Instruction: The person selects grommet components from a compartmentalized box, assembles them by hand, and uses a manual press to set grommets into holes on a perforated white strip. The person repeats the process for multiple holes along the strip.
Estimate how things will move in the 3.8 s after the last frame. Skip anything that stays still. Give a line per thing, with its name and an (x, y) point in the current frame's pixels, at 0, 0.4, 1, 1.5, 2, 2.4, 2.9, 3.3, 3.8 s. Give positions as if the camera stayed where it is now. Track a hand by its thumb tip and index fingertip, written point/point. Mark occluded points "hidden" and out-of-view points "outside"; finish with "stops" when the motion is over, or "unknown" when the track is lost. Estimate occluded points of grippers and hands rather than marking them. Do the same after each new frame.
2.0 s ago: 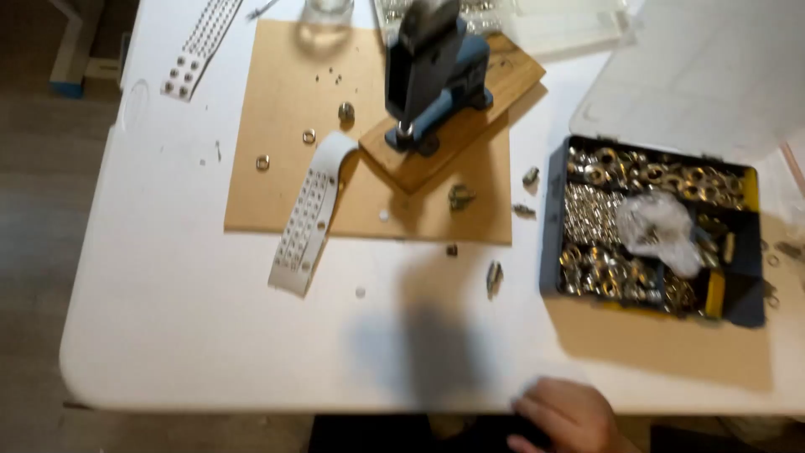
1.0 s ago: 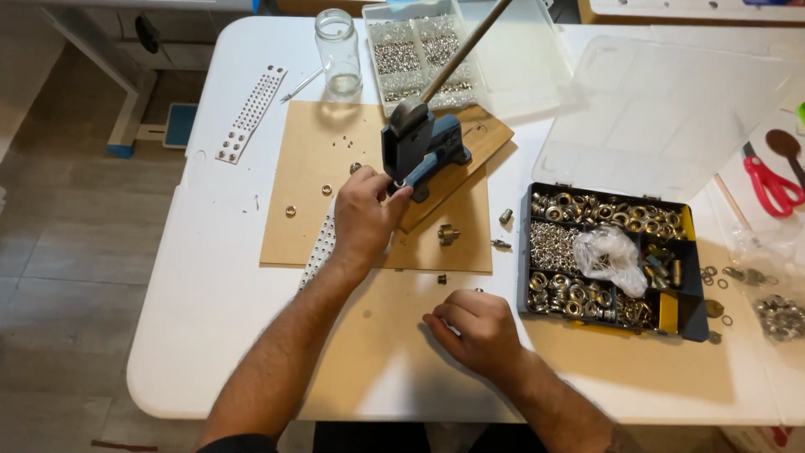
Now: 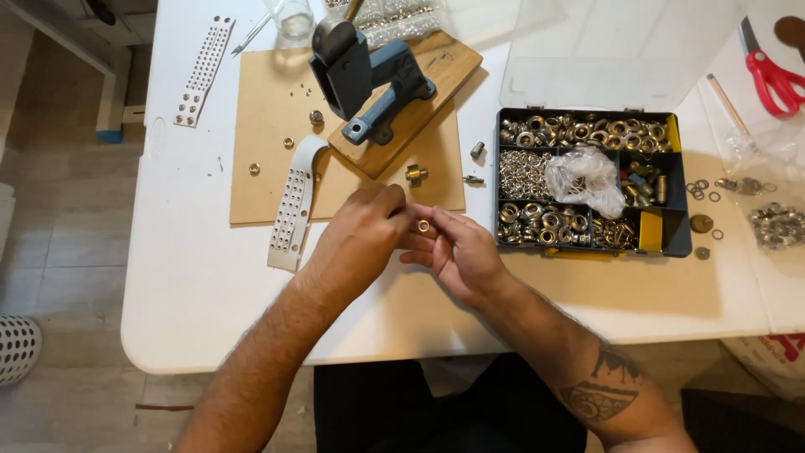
black compartment box with clear lid: (591, 184) (591, 184) (591, 184) (591, 184) (591, 184) (591, 184) (559, 203) stops
metal press die with threaded stem: (382, 195) (401, 221) (409, 249) (522, 279) hidden hidden hidden hidden hidden
slim brass die: (662, 189) (662, 189) (662, 189) (662, 189) (662, 189) (662, 189) (662, 189) (662, 189) (663, 225)
thin metal grommet washer: (424, 226) hidden hidden hidden hidden (515, 261) (521, 264) hidden hidden
left hand: (411, 219)/(410, 217) (398, 231)/(397, 207) (408, 264)/(405, 240) (548, 294)/(551, 297) (547, 280)/(524, 300) (518, 255)/(511, 266) (525, 260)/(518, 263) (567, 253)/(562, 256) (550, 232)/(544, 235)
right hand: (434, 214)/(406, 208) (426, 228)/(408, 208) (451, 237)/(441, 234) (568, 286)/(585, 248) (561, 275)/(560, 242) (706, 205)/(714, 189) (659, 251)/(656, 242) (654, 224)/(640, 210) (671, 227)/(665, 215)

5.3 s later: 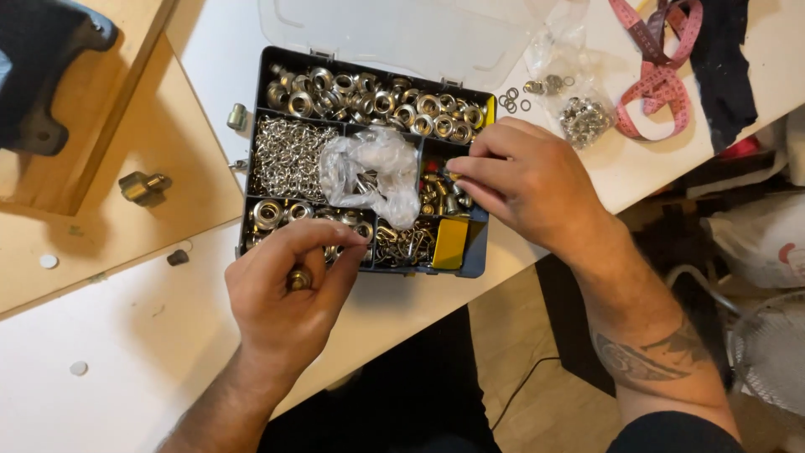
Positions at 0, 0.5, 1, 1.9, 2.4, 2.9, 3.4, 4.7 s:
cylindrical steel press die: hidden hidden hidden hidden hidden (465, 189) (496, 194) (388, 258)
left hand: (361, 239)/(346, 235) (372, 242)/(362, 249) (373, 242)/(366, 247) (376, 244)/(372, 249) (376, 243)/(371, 247) (370, 239)/(367, 247) (370, 245)/(368, 254) (368, 260)/(372, 249)
right hand: (456, 174)/(455, 164) (444, 174)/(453, 179) (462, 185)/(472, 191) (459, 193)/(477, 188) (453, 173)/(461, 180) (482, 189)/(472, 175) (508, 193)/(500, 183) (388, 261)/(393, 244)

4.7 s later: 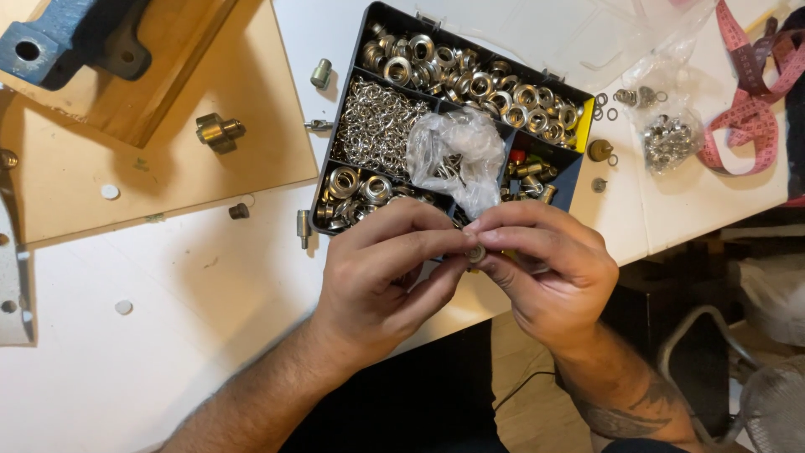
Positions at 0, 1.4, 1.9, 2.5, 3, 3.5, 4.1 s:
cylindrical steel press die: (475, 253) (491, 246) (510, 235) (520, 236) (536, 213) (553, 216) (172, 203)
left hand: (466, 252)/(475, 241) (433, 220)/(437, 230) (428, 219)/(432, 231) (431, 219)/(432, 231) (430, 219)/(432, 228) (434, 221)/(438, 231) (32, 226)/(48, 223)
right hand: (474, 256)/(484, 238) (510, 252)/(491, 229) (523, 241)/(524, 223) (539, 238)/(534, 224) (552, 214)/(543, 195) (561, 221)/(563, 202) (183, 210)/(186, 164)

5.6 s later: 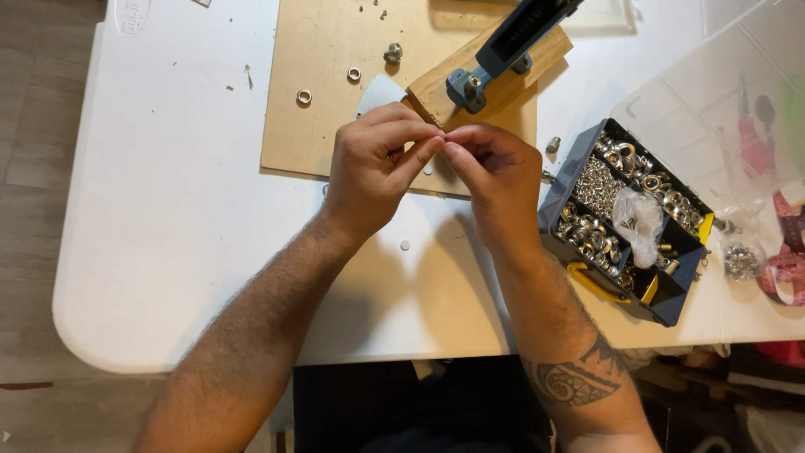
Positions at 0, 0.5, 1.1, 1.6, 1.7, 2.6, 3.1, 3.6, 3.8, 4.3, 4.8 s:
metal press die with threaded stem: hidden hidden hidden (382, 104) (383, 106) (369, 104) (362, 103) stops
short dark metal press die: (392, 53) (392, 53) (392, 53) (392, 53) (392, 53) (395, 54) (450, 152) (460, 168) (460, 169) (464, 171) (468, 180)
thin metal grommet washer: hidden (490, 84) (488, 141) (448, 174) (454, 176) (481, 158) (468, 163) (469, 166) (470, 168) (471, 172) (472, 181)
left hand: (441, 131)/(446, 136) (422, 119)/(425, 117) (320, 107)/(339, 74) (388, 111)/(394, 90) (388, 112)/(396, 90) (401, 67)/(401, 32) (460, 160)/(471, 136) (471, 174)/(477, 158) (473, 173)/(476, 160) (481, 183)/(483, 164) (490, 196)/(480, 175)
right hand: (440, 144)/(447, 136) (494, 90)/(501, 88) (497, 144)/(491, 147) (455, 177)/(454, 174) (461, 176)/(458, 172) (489, 159)/(488, 152) (475, 162)/(490, 151) (477, 166)/(483, 164) (477, 167)/(481, 163) (475, 171)/(482, 164) (472, 183)/(479, 177)

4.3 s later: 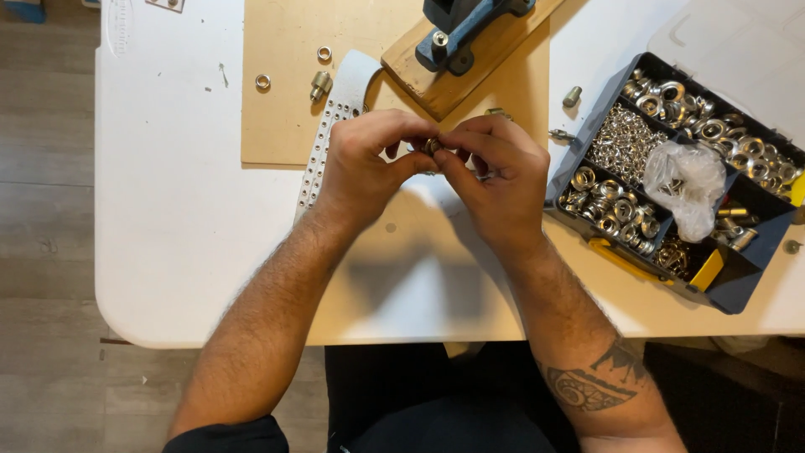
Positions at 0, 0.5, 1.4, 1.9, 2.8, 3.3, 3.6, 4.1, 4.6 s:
metal press die with threaded stem: (321, 86) (321, 86) (321, 86) (321, 86) (321, 86) (321, 86) (332, 73) (435, 141) (443, 147)
short dark metal press die: (429, 146) (428, 156) (429, 158) (431, 158) (426, 131) (423, 116) stops
thin metal grommet washer: (434, 146) (434, 156) (434, 158) (436, 158) hidden hidden (484, 138) (456, 147) (454, 146)
left hand: (448, 158)/(442, 136) (449, 173)/(438, 150) (449, 174)/(440, 152) (451, 174)/(438, 152) (420, 142)/(424, 124) (334, 89)/(310, 67) (331, 84)/(333, 58) (438, 146)/(441, 123) (452, 153)/(452, 134)
right hand: (439, 145)/(445, 136) (436, 159)/(441, 152) (438, 156)/(441, 152) (433, 156)/(441, 151) (498, 123)/(497, 129) (503, 123)/(495, 129) (499, 127)/(490, 134) (462, 136)/(461, 141) (462, 139)/(462, 140)

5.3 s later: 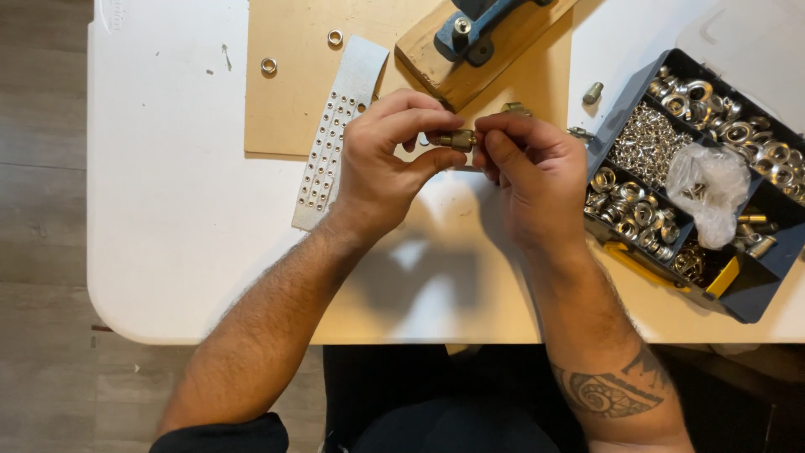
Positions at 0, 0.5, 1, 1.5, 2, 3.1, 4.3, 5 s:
metal press die with threaded stem: (458, 140) (456, 131) (456, 128) (455, 125) (440, 117) (424, 96) (462, 136) (469, 140)
left hand: (474, 151)/(464, 119) (464, 139)/(464, 109) (457, 119)/(461, 106) (449, 126)/(460, 102) (441, 118)/(446, 99) (419, 102)/(419, 73) (468, 140)/(470, 115) (461, 142)/(466, 118)
right hand: (487, 133)/(488, 123) (460, 145)/(475, 119) (469, 143)/(459, 118) (483, 134)/(472, 121) (468, 149)/(458, 122) (512, 112)/(490, 102) (471, 135)/(479, 131) (467, 140)/(477, 124)

